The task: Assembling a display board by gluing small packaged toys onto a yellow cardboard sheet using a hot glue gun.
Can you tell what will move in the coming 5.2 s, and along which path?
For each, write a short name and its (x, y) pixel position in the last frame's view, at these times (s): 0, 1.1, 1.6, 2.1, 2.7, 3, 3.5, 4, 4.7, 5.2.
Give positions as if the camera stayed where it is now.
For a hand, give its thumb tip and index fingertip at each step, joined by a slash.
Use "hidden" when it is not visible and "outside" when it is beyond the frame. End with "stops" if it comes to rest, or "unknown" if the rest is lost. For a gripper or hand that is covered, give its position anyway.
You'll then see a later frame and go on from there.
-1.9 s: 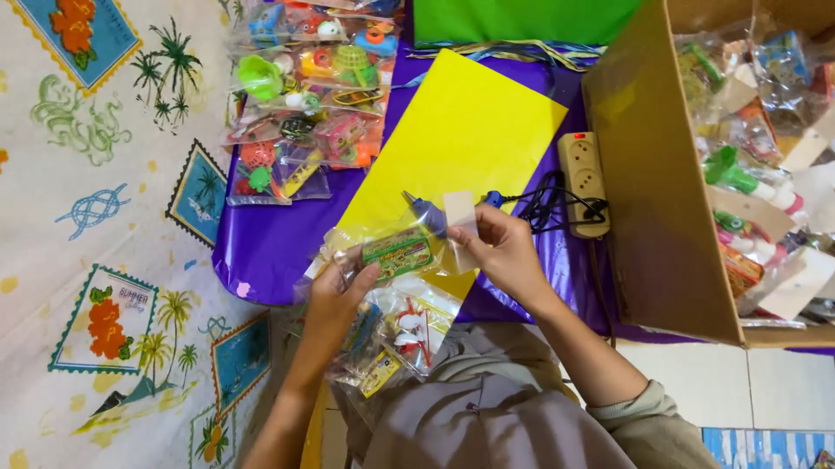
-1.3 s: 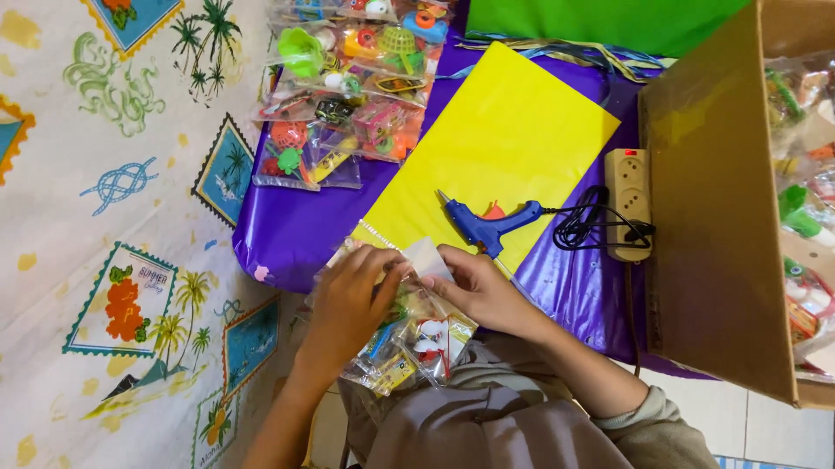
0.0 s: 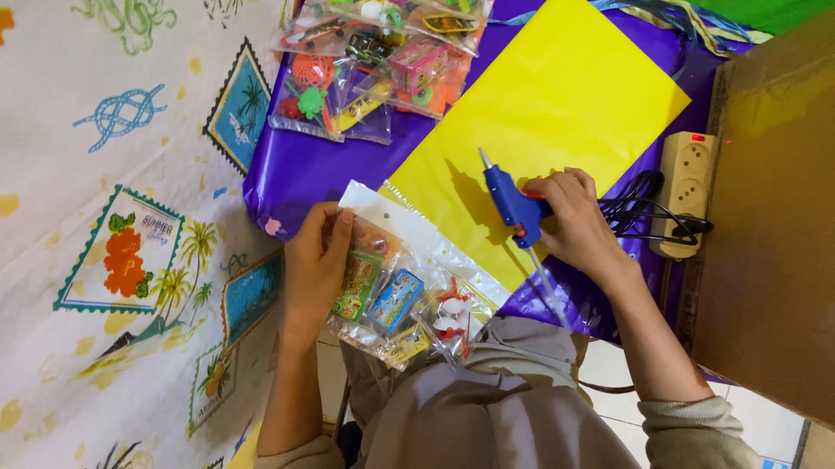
blue hot glue gun: (514, 205) (464, 200) stops
clear toy packet with green card and white header: (364, 271) (348, 268) (345, 239) stops
left hand: (343, 213)/(355, 218) (323, 215)/(341, 222) (325, 191)/(341, 197) stops
right hand: (535, 215)/(522, 187) (474, 208)/(476, 194) (474, 204)/(469, 190) (477, 203)/(468, 188) (476, 204)/(464, 188) (477, 203)/(463, 188) (479, 204)/(465, 191) (481, 203)/(473, 194) stops

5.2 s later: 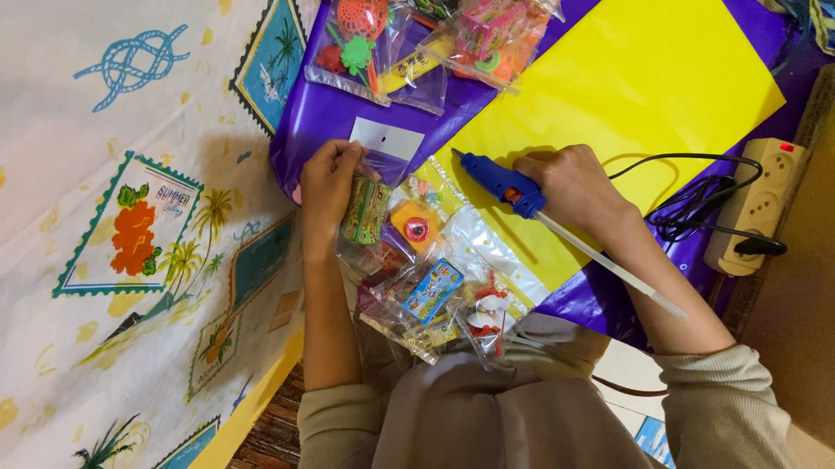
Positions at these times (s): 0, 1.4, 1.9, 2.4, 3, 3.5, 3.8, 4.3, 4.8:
blue hot glue gun: (505, 184) (506, 184) (510, 165) (556, 157) (522, 160) (505, 173) (500, 175) stops
clear toy packet with green card and white header: (368, 202) (368, 201) (368, 201) (392, 223) (433, 217) (432, 215) (431, 213) (434, 218) (429, 212)
left hand: (355, 145)/(368, 157) (354, 144)/(368, 156) (353, 144)/(367, 154) (396, 160)/(399, 163) (439, 155)/(435, 142) (440, 158)/(449, 147) (443, 155)/(450, 149) (455, 166)/(457, 151) (460, 164)/(458, 142)
right hand: (524, 191)/(519, 175) (527, 194)/(532, 186) (517, 198)/(553, 196) (538, 188)/(539, 186) (495, 187)/(510, 183) (494, 195)/(503, 187) (488, 195)/(502, 190) stops

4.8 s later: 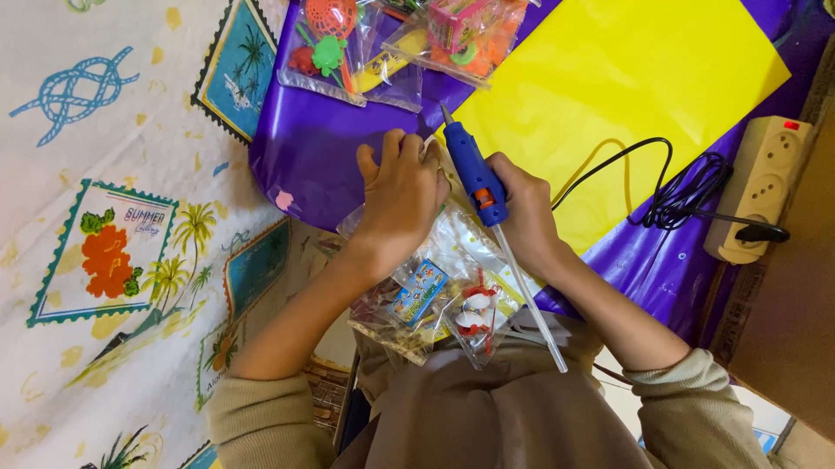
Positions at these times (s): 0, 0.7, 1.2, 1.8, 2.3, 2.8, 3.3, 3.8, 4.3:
blue hot glue gun: (475, 172) (545, 173) (546, 188) (553, 202) (573, 202) (497, 192) (489, 187) stops
clear toy packet with green card and white header: (412, 216) (398, 215) (394, 218) (382, 214) (390, 217) (402, 216) (402, 205) stops
left hand: (437, 166)/(434, 144) (427, 168)/(427, 146) (423, 157)/(431, 136) (456, 213)/(436, 164) (447, 183)/(441, 162) (423, 165)/(421, 176) (405, 157)/(411, 169) (407, 157)/(414, 164) (407, 159)/(414, 162)
right hand: (467, 192)/(481, 183) (525, 194)/(531, 195) (528, 207)/(537, 208) (539, 220)/(556, 226) (563, 218)/(571, 224) (498, 215)/(508, 196) (501, 208)/(505, 191) stops

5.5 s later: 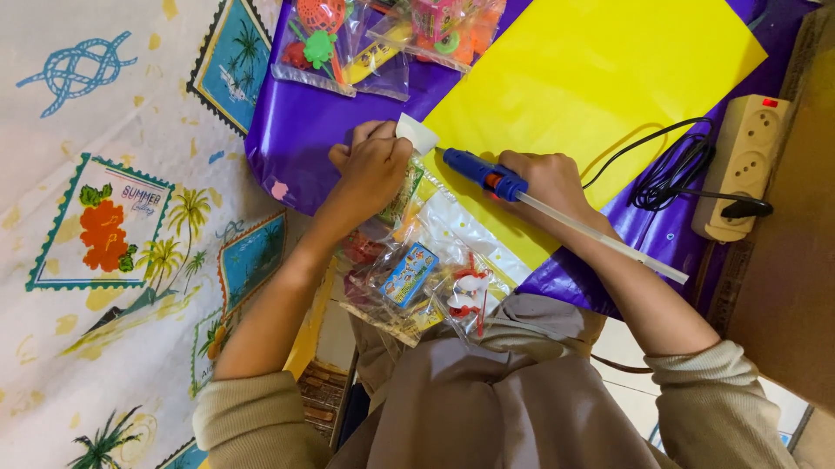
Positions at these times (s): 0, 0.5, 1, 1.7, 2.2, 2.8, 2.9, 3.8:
blue hot glue gun: (485, 175) (489, 178) (486, 170) (486, 169) (488, 171) (538, 163) stops
left hand: (405, 150)/(407, 160) (405, 148)/(407, 159) (403, 151)/(410, 157) (405, 149)/(409, 156) (420, 144)/(419, 159) (447, 172)/(427, 147) (448, 174)/(427, 150) (465, 194)/(429, 148)
right hand: (506, 197)/(505, 180) (508, 200)/(510, 184) (500, 196)/(507, 177) (497, 194)/(503, 176) (502, 199)/(509, 181) (543, 192)/(558, 180) (544, 192)/(557, 176) (541, 190)/(549, 175)

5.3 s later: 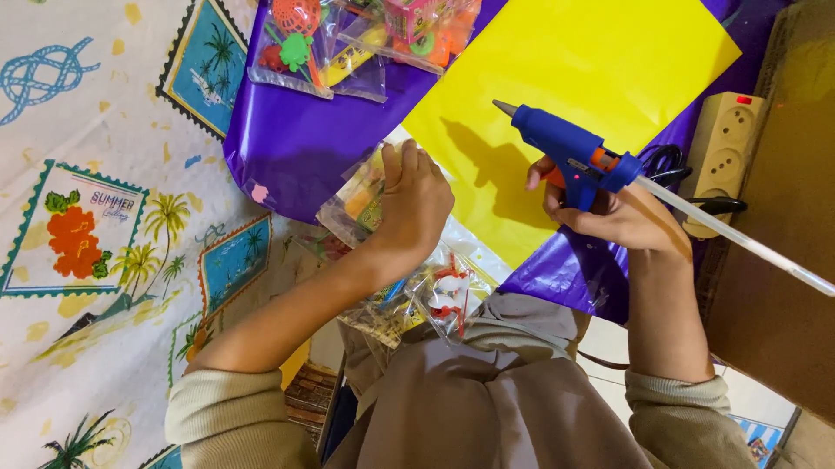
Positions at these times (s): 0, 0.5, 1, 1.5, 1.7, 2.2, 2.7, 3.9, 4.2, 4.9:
blue hot glue gun: (571, 150) (560, 164) (496, 189) (482, 186) (481, 186) (480, 187) (481, 186) (483, 180) (525, 158) (645, 134)
left hand: (409, 188)/(418, 163) (444, 160)/(432, 173) (418, 153)/(422, 157) (418, 153)/(415, 161) (420, 152)/(420, 162) (418, 152)/(418, 159) (418, 153)/(418, 157) (423, 154)/(420, 156) (430, 160)/(423, 158) (424, 186)/(419, 153)
right hand: (560, 213)/(542, 169) (545, 219)/(530, 180) (497, 212)/(504, 190) (487, 207)/(493, 188) (486, 208)/(491, 189) (491, 198)/(491, 188) (495, 197)/(496, 189) (487, 204)/(506, 194) (528, 192)/(528, 168) (632, 165)/(618, 178)

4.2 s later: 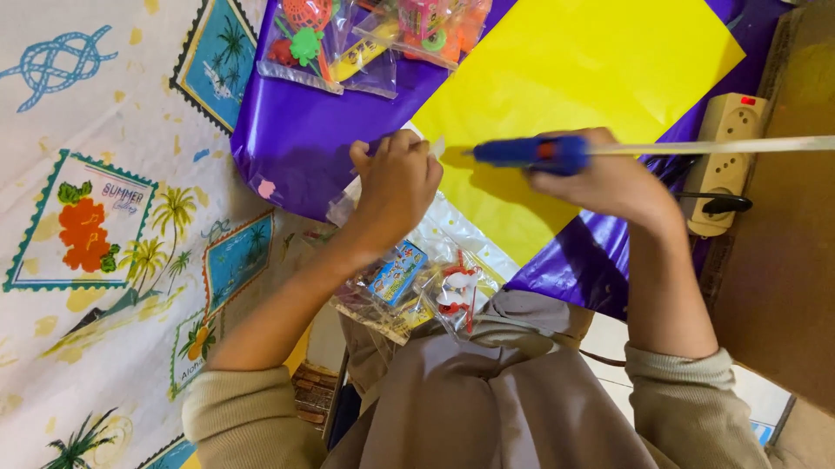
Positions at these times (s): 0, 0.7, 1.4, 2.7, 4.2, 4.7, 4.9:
blue hot glue gun: (532, 154) (656, 131) (692, 126) (625, 185) (531, 206) (499, 200) (499, 199)
left hand: (435, 154)/(428, 152) (427, 180)/(423, 146) (413, 190)/(420, 150) (394, 172)/(403, 184) (437, 166)/(430, 183) (433, 157)/(431, 157) (434, 156)/(433, 149)
right hand: (535, 188)/(535, 164) (643, 162)/(627, 175) (684, 161)/(670, 179) (606, 213)/(601, 227) (524, 220)/(530, 210) (499, 212)/(510, 199) (501, 205)/(508, 197)

